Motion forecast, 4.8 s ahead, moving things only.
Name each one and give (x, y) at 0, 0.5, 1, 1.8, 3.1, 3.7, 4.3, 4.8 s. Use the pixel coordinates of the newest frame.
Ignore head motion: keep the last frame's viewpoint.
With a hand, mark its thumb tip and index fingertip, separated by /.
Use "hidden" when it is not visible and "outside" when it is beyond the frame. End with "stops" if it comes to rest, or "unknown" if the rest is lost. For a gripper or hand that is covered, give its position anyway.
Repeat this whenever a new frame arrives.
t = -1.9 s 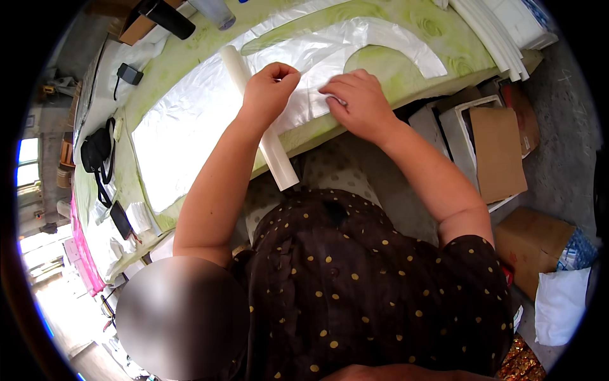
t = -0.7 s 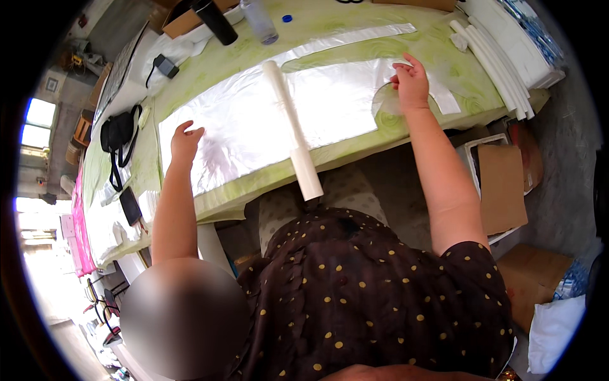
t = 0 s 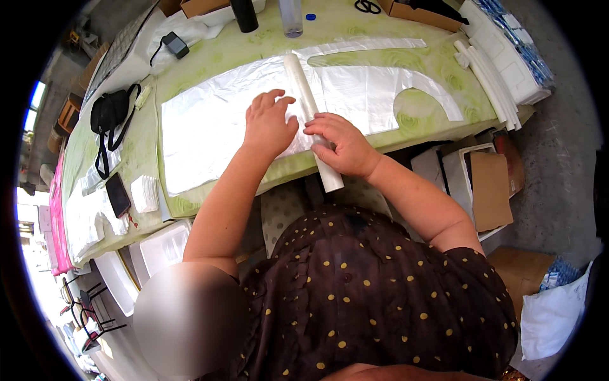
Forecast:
white foam tube: (312, 120) (295, 124) (291, 126) (288, 127) (280, 125) (265, 134) (258, 133) (264, 134)
white plastic apron: (287, 116) (275, 116) (270, 116) (269, 119) (263, 119) (246, 120) (236, 122) (238, 123)
left hand: (295, 120)/(292, 101) (303, 131)/(300, 110) (293, 136)/(294, 114) (293, 135)/(293, 114) (278, 134)/(269, 113) (271, 150)/(269, 129) (266, 106)/(238, 92) (239, 121)/(233, 107)
right hand: (318, 148)/(309, 132) (318, 108)/(315, 86) (356, 43)/(369, 25) (302, 84)/(300, 61) (280, 115)/(268, 97) (321, 178)/(314, 174) (334, 197)/(329, 193) (334, 193)/(329, 189)

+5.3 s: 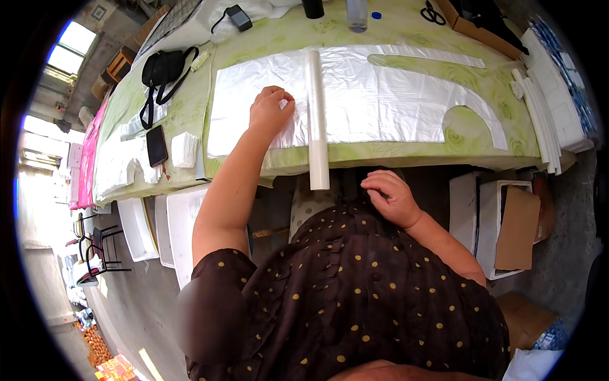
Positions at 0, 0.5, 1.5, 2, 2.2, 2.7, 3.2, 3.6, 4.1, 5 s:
white foam tube: (317, 117) (317, 117) (301, 119) (239, 121) (223, 125) (253, 130) (309, 160) (314, 159) (361, 142) (385, 158)
white plastic apron: (297, 103) (301, 102) (296, 103) (241, 106) (225, 108) (252, 104) (308, 120) (314, 125) (345, 113) (367, 138)
left hand: (291, 104)/(290, 101) (300, 70)/(291, 61) (310, 126)/(310, 110) (234, 132)/(232, 107) (242, 130)/(218, 113) (248, 125)/(261, 131) (312, 173)/(316, 162) (319, 187)/(315, 171) (363, 161)/(351, 131) (341, 80)/(337, 82)
right hand: (371, 191)/(367, 186) (364, 192)/(359, 187) (307, 180)/(298, 163) (342, 197)/(335, 189) (341, 199)/(334, 192) (343, 193)/(336, 180) (334, 167)/(330, 167) (322, 165)/(321, 174) (373, 158)/(371, 149) (397, 178)/(396, 172)

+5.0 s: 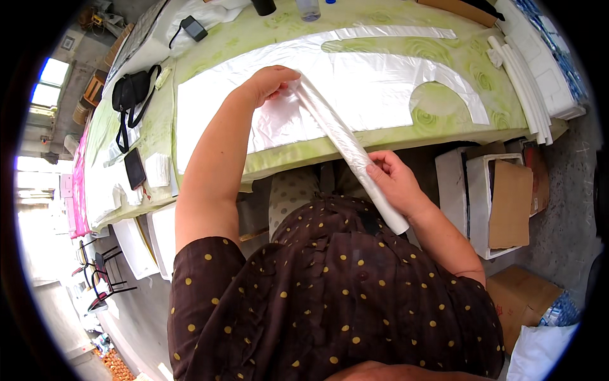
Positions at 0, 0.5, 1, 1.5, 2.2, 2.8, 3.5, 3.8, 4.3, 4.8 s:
white foam tube: (350, 150) (350, 149) (349, 149) (339, 135) (302, 126) (281, 120) (300, 120) (306, 128) (320, 129) (316, 133)
white plastic apron: (335, 129) (335, 129) (333, 127) (325, 117) (290, 107) (265, 101) (285, 99) (293, 111) (306, 110) (300, 112)
left hand: (298, 73)/(296, 76) (303, 69)/(296, 79) (299, 64)/(287, 81) (303, 97)/(321, 92) (277, 93)/(266, 87) (279, 121)/(259, 96) (275, 89)/(260, 73) (294, 111)/(268, 83) (227, 61)/(217, 50) (262, 63)/(261, 57)
right hand: (367, 169)/(366, 161) (366, 167)/(366, 157) (367, 161)/(359, 157) (362, 140)/(336, 146) (327, 188)/(339, 151) (324, 200)/(329, 149) (333, 192)/(339, 142) (330, 194)/(336, 145) (343, 187)/(341, 146) (354, 192)/(344, 153)

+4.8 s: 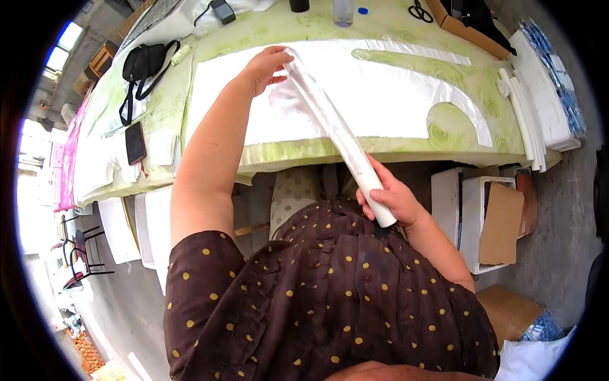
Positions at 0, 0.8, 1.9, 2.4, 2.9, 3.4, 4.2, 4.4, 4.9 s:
white foam tube: (338, 133) (350, 143) (377, 136) (374, 65) (385, 89) (378, 134) (425, 87) stops
white plastic apron: (325, 110) (329, 113) (338, 148) (341, 142) (330, 110) (321, 111) (335, 142) (333, 134) (324, 121)
left hand: (293, 56)/(290, 51) (293, 67)/(290, 71) (325, 160)/(349, 139) (324, 156)/(351, 135) (311, 90)/(316, 75) (309, 79)/(315, 70) (320, 160)/(332, 146) (319, 153)/(324, 141) (318, 147)/(308, 115)
right hand: (371, 193)/(361, 156) (383, 207)/(384, 172) (422, 173)/(425, 147) (404, 92)/(410, 75) (429, 123)/(428, 102) (428, 135)/(419, 112) (372, 161)/(362, 139) (346, 149)/(345, 139) (332, 120)/(336, 120)

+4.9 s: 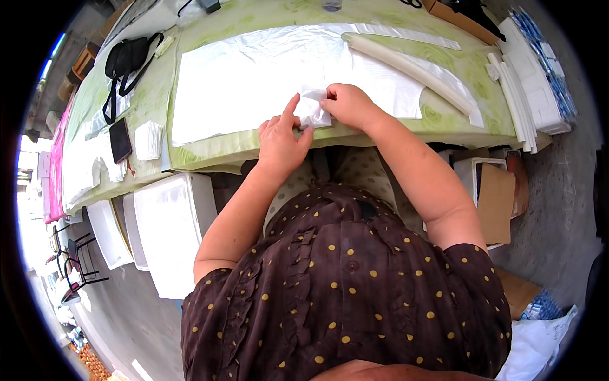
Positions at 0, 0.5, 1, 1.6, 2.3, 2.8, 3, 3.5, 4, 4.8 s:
white plastic apron: (313, 105) (294, 97) (295, 108) (328, 107) (321, 108) (335, 134) (336, 124) (338, 104) (341, 149) (333, 162)
left hand: (308, 131)/(297, 99) (309, 147)/(304, 121) (310, 150)/(298, 112) (328, 147)/(334, 102) (328, 140)/(326, 99) (308, 142)/(331, 123) (317, 128)/(322, 120) (324, 113)/(317, 110) (297, 142)/(329, 147) (296, 143)/(343, 146)
right hand: (322, 103)/(325, 104) (312, 98)/(311, 96) (305, 101)/(307, 98) (339, 114)/(341, 101) (334, 121)/(333, 109) (357, 146)/(348, 133) (353, 137)/(351, 124) (353, 117)/(357, 116) (358, 143)/(354, 135) (346, 167)/(348, 160)

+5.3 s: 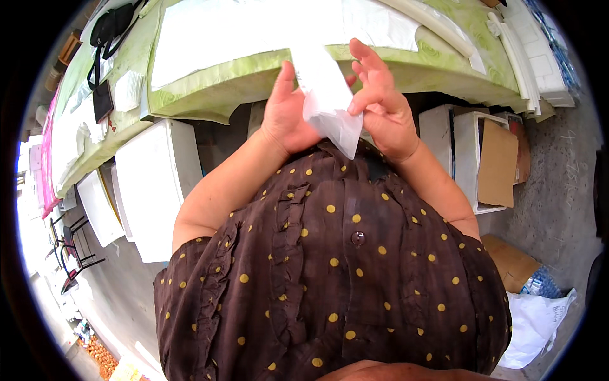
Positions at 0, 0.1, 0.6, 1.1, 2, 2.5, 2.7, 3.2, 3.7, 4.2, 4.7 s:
white plastic apron: (325, 95) (320, 97) (314, 85) (313, 85) (318, 69) (320, 78) (327, 85) (327, 54) (313, 45) (318, 46) (319, 58)
left hand: (282, 58)/(340, 65) (264, 50)/(326, 52) (269, 34)/(292, 39) (284, 49)/(295, 38) (311, 49)/(307, 23) (302, 85)/(319, 51) (307, 79)/(321, 50) (307, 73)/(314, 41) (303, 62)/(294, 28) (314, 75)/(316, 38) (296, 62)/(310, 51)
right hand: (355, 115)/(357, 116) (357, 118)/(355, 120) (336, 105)/(338, 90) (331, 113)/(330, 103) (330, 100)/(324, 99) (329, 99)/(323, 102) (361, 95)/(355, 89) (332, 56)/(329, 53) (319, 41)/(327, 34) (325, 48)/(332, 40) (345, 59)/(334, 42)

